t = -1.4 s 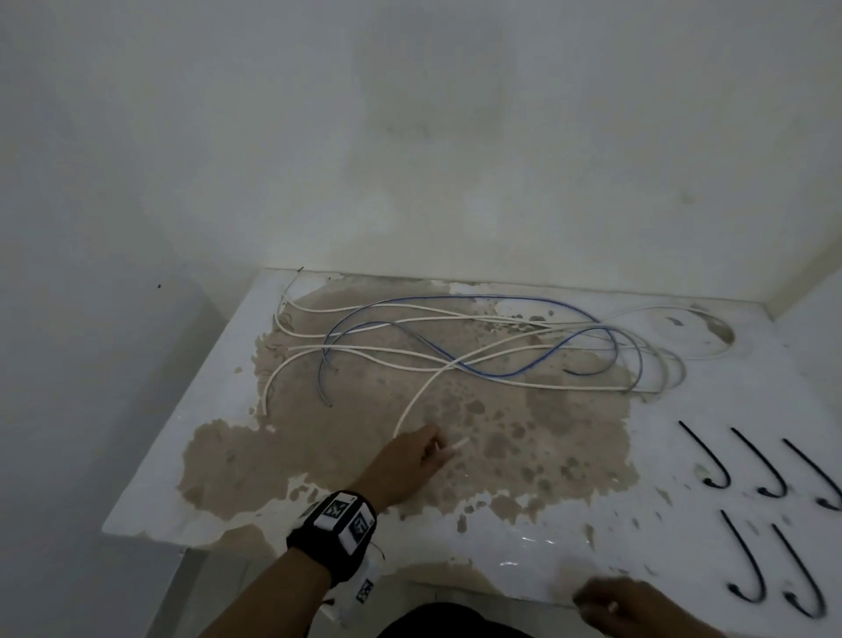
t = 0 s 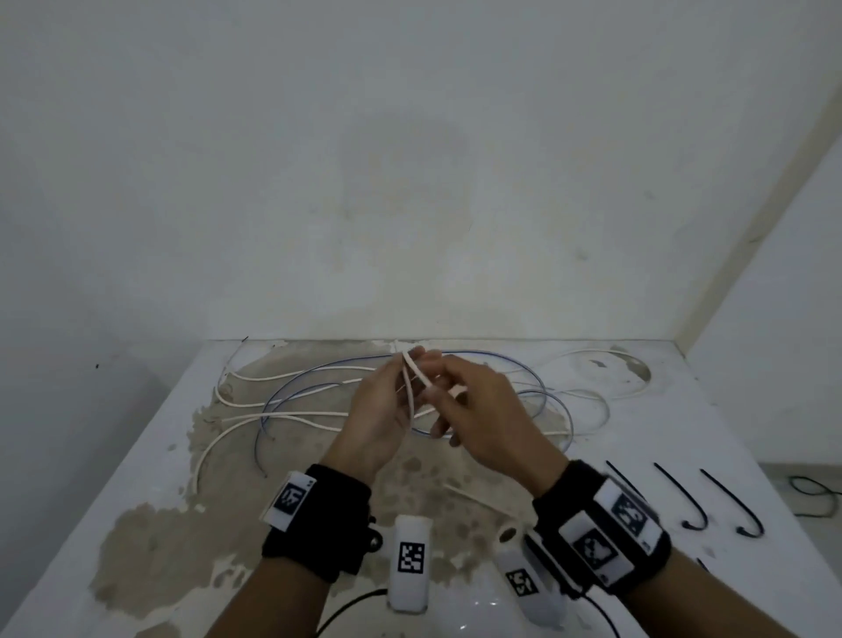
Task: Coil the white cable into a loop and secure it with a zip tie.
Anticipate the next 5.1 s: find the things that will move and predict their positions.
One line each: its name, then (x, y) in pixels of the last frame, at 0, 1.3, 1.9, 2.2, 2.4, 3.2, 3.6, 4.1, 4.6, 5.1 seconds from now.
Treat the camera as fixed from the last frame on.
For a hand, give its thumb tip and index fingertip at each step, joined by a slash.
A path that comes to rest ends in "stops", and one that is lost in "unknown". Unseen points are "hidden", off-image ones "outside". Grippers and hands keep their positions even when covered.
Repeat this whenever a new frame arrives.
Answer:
white cable: (414, 378) (428, 389) (440, 367) (427, 383) (424, 410) (468, 446) (475, 451) (470, 460) (494, 413) (488, 436)
left hand: (404, 353)/(427, 350) (404, 362)/(426, 376) (421, 336)/(438, 345) (408, 329)/(418, 343) (414, 346)/(428, 371) (462, 369)/(471, 407) (467, 397)/(478, 416) (464, 376)/(477, 385) (447, 398)/(472, 398) (462, 396)/(468, 406)
right hand: (429, 387)/(417, 383) (495, 336)/(473, 346) (439, 405)/(443, 410) (477, 475)/(464, 480) (510, 465)/(503, 463) (503, 395)/(478, 377) (488, 406)/(471, 404) (491, 407)/(472, 383) (543, 381)/(524, 361) (515, 398)/(493, 377)

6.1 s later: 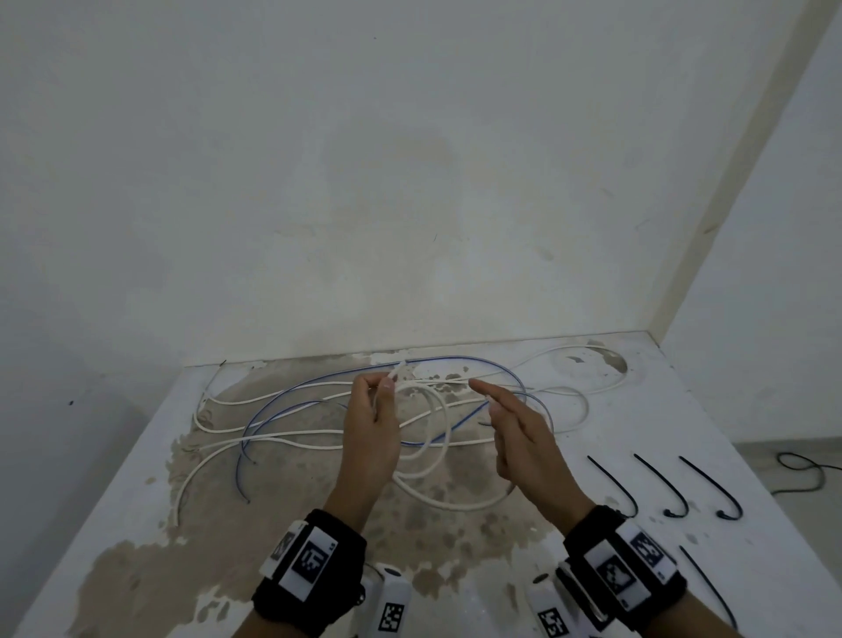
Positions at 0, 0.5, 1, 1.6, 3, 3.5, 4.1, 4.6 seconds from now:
white cable: (432, 443) (445, 465) (447, 486) (455, 470) (443, 457) (450, 460) (448, 490) (462, 488)
black zip tie: (617, 485) (617, 485) (617, 485) (617, 485) (617, 485) (617, 485) (617, 485) (620, 466)
left hand: (387, 378)/(397, 385) (415, 386)/(441, 393) (428, 401)/(439, 441) (428, 397)/(445, 424) (416, 378)/(415, 409) (432, 384)/(446, 419) (429, 421)/(441, 460) (437, 421)/(455, 458)
right hand: (497, 404)/(472, 383) (462, 398)/(438, 387) (448, 414)/(443, 402) (450, 408)/(449, 393) (469, 401)/(444, 398) (467, 397)/(450, 392) (624, 514)/(616, 511) (616, 497)/(615, 500)

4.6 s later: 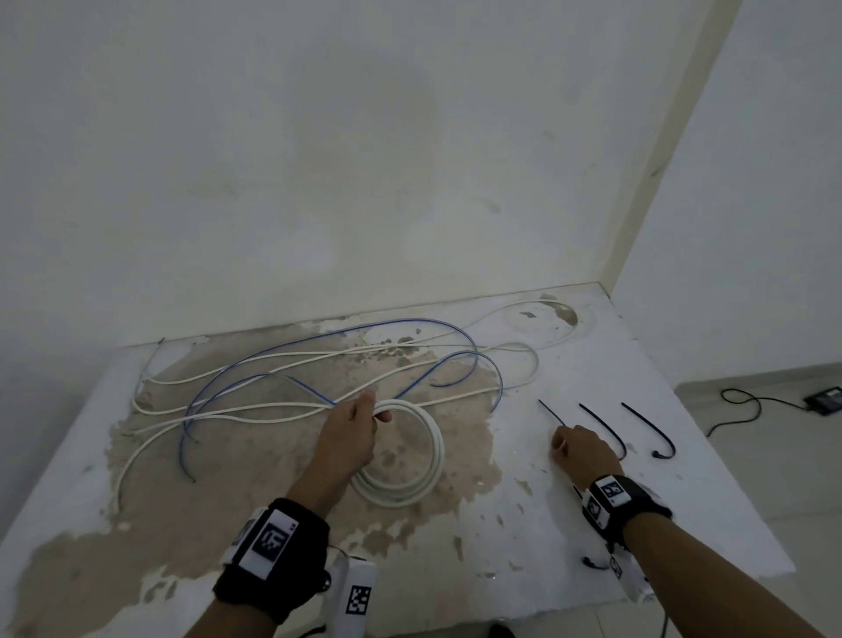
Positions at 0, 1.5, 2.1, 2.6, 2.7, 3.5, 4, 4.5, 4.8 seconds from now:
white cable: (396, 454) (351, 381) (364, 400) (371, 408) (371, 408) (381, 415) (377, 419) (382, 431) (390, 441)
black zip tie: (558, 418) (356, 370) (358, 356) (335, 341) (331, 337) (364, 361) (356, 370) (363, 390) (368, 393)
left hand: (368, 389)/(389, 424) (302, 363)/(321, 376) (347, 320)/(371, 383) (366, 350)/(392, 363) (363, 348)/(383, 344) (362, 369)/(385, 366) (359, 369)/(380, 360) (370, 371)/(389, 354) (379, 364)/(393, 346)
right hand: (560, 447)/(559, 450) (400, 343)/(398, 352) (388, 342)/(392, 341) (390, 354)/(396, 351) (393, 359)/(396, 357) (402, 363)/(401, 353) (398, 364)/(392, 356) (404, 361)/(395, 363) (406, 354)/(403, 360)

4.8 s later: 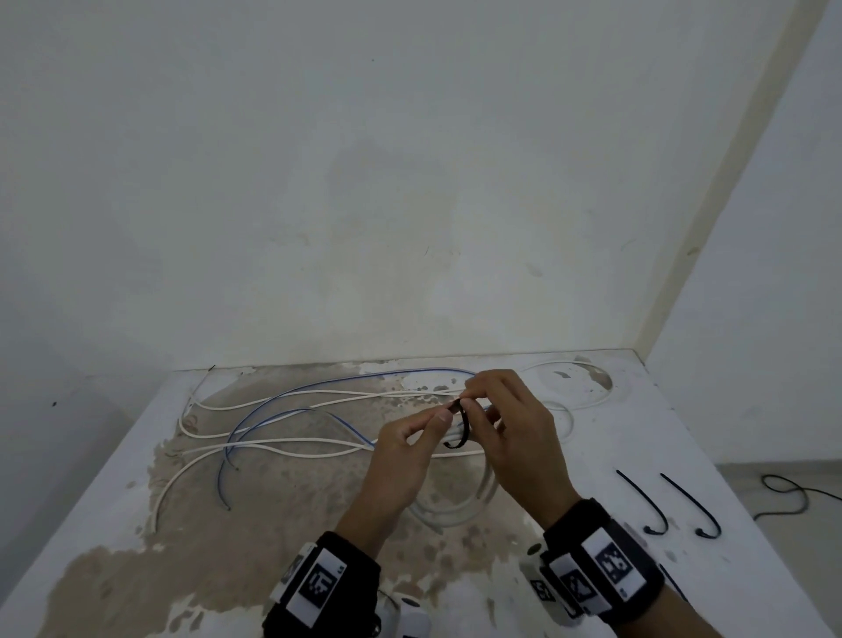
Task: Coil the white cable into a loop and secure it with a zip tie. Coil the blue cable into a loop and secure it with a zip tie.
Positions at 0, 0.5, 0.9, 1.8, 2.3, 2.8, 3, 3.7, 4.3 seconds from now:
white cable: (451, 480) (458, 482) (468, 483) (483, 468) (493, 483) (504, 491) (511, 494) (480, 502) (511, 566)
black zip tie: (460, 426) (466, 439) (473, 408) (480, 389) (484, 402) (479, 404) (482, 409) (461, 437) (502, 505)
left hand: (446, 405)/(456, 390) (451, 413)/(462, 410) (456, 420)/(469, 428) (472, 411)/(469, 434) (482, 421)/(475, 449) (484, 425)/(485, 453) (491, 430)/(489, 459) (449, 459)/(462, 474) (469, 536)/(467, 538)
right hand: (470, 398)/(467, 404) (461, 404)/(465, 411) (490, 355)/(491, 363) (480, 374)/(486, 394) (483, 390)/(481, 407) (487, 406)/(485, 423) (488, 410)/(489, 425) (513, 493)/(500, 497) (534, 565)/(544, 557)

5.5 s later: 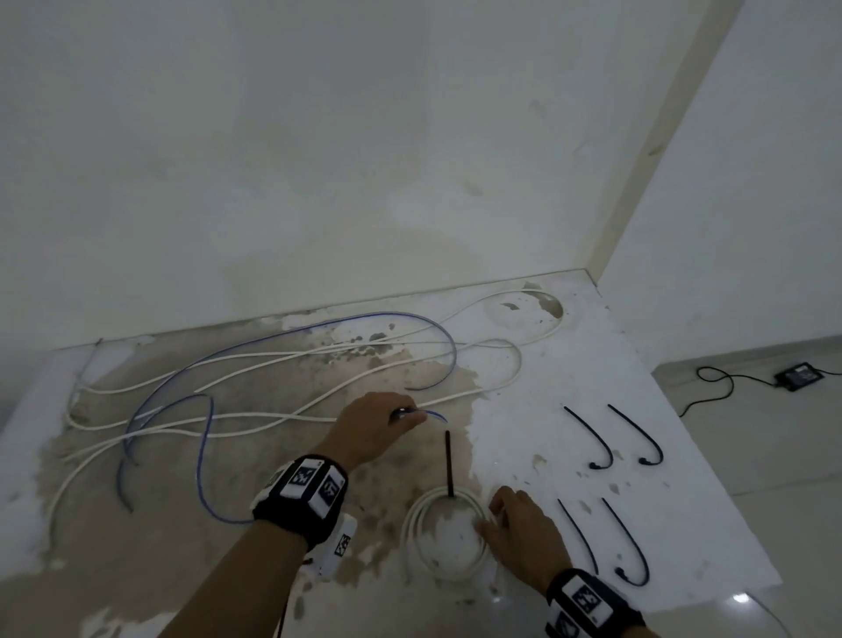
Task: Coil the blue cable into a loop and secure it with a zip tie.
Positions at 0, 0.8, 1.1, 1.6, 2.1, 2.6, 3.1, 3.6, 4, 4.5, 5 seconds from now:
blue cable: (237, 521) (332, 433) (326, 379) (334, 371) (338, 358) (366, 321) (382, 270) (386, 270) (383, 297) (277, 293) (224, 225)
left hand: (420, 415)/(410, 429) (298, 449)/(314, 475) (283, 420)/(302, 438) (274, 411)/(280, 434) (282, 391)/(278, 417) (282, 341)/(296, 349) (274, 271)/(292, 285) (282, 277)/(324, 278) (285, 259)/(318, 294) (143, 186)/(188, 209) (16, 85)/(64, 109)
right hand: (476, 518)/(495, 514) (420, 390)/(422, 396) (442, 378)/(443, 398) (455, 359)/(440, 373) (443, 344)/(474, 296) (397, 322)/(386, 343) (428, 246)/(409, 248) (411, 286)/(390, 307) (356, 322)/(339, 342) (298, 370)/(290, 377) (269, 357)/(263, 287)

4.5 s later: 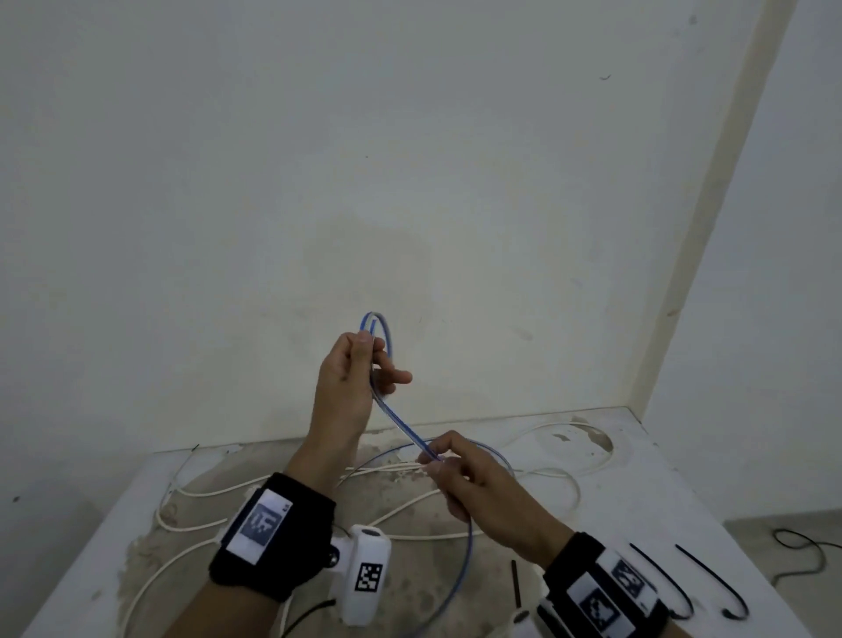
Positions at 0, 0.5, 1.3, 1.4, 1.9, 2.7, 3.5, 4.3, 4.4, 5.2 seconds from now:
blue cable: (391, 408) (359, 356) (369, 393) (375, 406) (383, 461) (427, 468) (415, 458) (438, 499) (444, 509) (456, 494)
left hand: (360, 334)/(383, 347) (323, 285)/(347, 297) (346, 331)/(357, 342) (349, 343)/(357, 354) (342, 395)/(338, 411) (390, 448)/(403, 472) (384, 428)/(409, 432) (411, 458)/(414, 476) (417, 459)/(425, 482) (427, 433)/(442, 460)
right hand: (431, 462)/(421, 468) (413, 449)/(413, 399) (405, 465)/(400, 474) (418, 472)/(410, 482) (519, 458)/(513, 468) (446, 402)/(432, 399) (411, 513)/(404, 502) (489, 444)/(485, 426) (482, 436)/(476, 422) (481, 453)/(463, 436)

